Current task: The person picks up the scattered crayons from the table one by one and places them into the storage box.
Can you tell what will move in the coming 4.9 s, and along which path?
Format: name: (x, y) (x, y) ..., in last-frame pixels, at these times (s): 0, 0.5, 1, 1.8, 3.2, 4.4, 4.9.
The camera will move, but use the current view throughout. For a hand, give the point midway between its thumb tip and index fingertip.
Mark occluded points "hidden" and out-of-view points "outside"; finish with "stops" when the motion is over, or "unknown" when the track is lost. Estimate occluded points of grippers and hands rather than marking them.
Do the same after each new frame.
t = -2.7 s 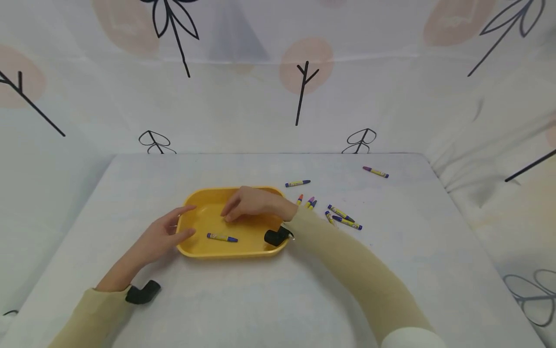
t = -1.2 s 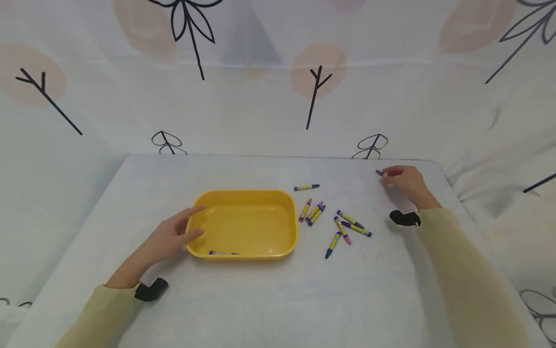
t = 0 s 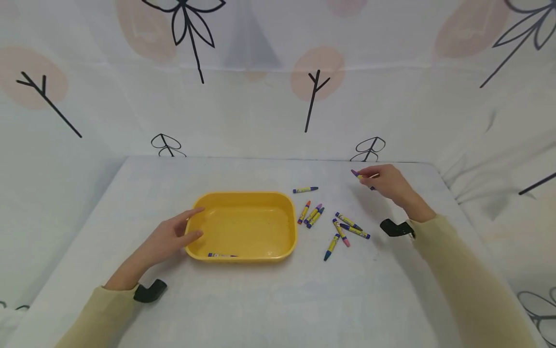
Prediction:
purple crayon: (363, 180) (322, 188) (278, 198) (248, 209) (228, 250) stops
right hand: (368, 179) (328, 186) (282, 198) (248, 209) (276, 187) (311, 183) (312, 189)

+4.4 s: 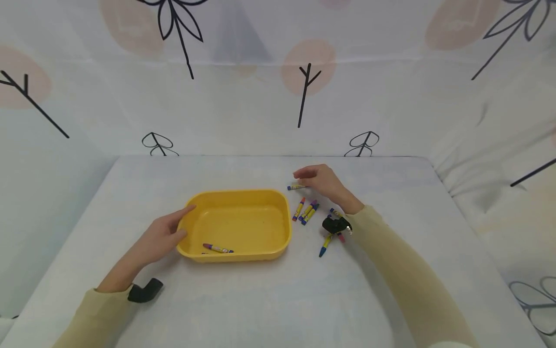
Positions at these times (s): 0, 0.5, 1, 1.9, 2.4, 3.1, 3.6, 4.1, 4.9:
dark gray crayon: (299, 187) (299, 185) (301, 185) (284, 177) (251, 191) (224, 220) (224, 231) (219, 251) (219, 251)
right hand: (305, 179) (306, 185) (310, 187) (293, 179) (259, 193) (232, 222) (232, 228) (239, 209) (317, 189)

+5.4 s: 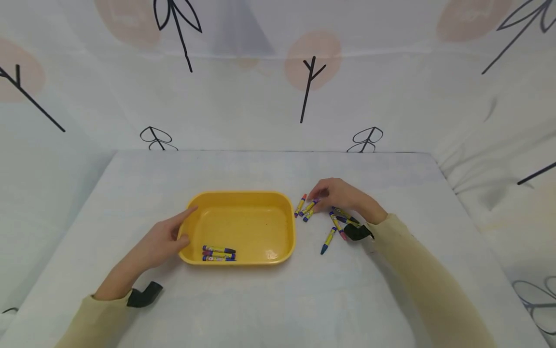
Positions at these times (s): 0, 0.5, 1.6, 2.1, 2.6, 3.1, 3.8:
lilac-pink crayon: (309, 207) (312, 208) (311, 187) (304, 181) (271, 197) (233, 213) (228, 235)
right hand: (319, 205) (322, 210) (322, 190) (313, 184) (280, 199) (242, 214) (245, 206)

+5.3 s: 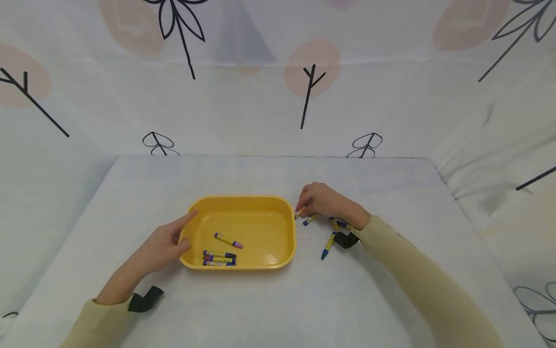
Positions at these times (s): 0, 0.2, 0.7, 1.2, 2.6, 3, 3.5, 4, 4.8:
orange crayon: (302, 209) (303, 204) (282, 189) (244, 200) (227, 231) stops
right hand: (306, 214) (307, 207) (289, 190) (249, 201) (241, 215) (286, 189) (349, 204) (348, 216) (347, 204)

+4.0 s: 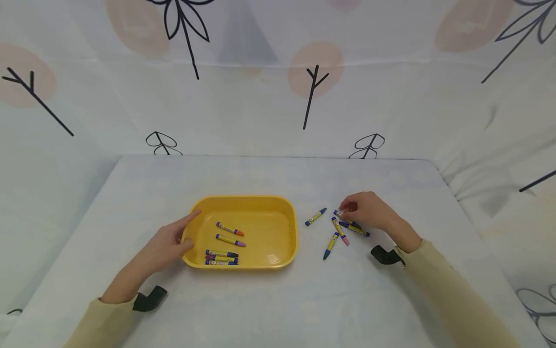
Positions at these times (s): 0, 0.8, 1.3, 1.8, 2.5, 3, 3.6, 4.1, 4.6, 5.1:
dark green crayon: (347, 219) (348, 208) (314, 200) (262, 205) (238, 222) stops
right hand: (350, 216) (349, 204) (315, 196) (262, 203) (236, 219) (238, 215) (295, 191) (353, 210) (359, 229) (362, 227)

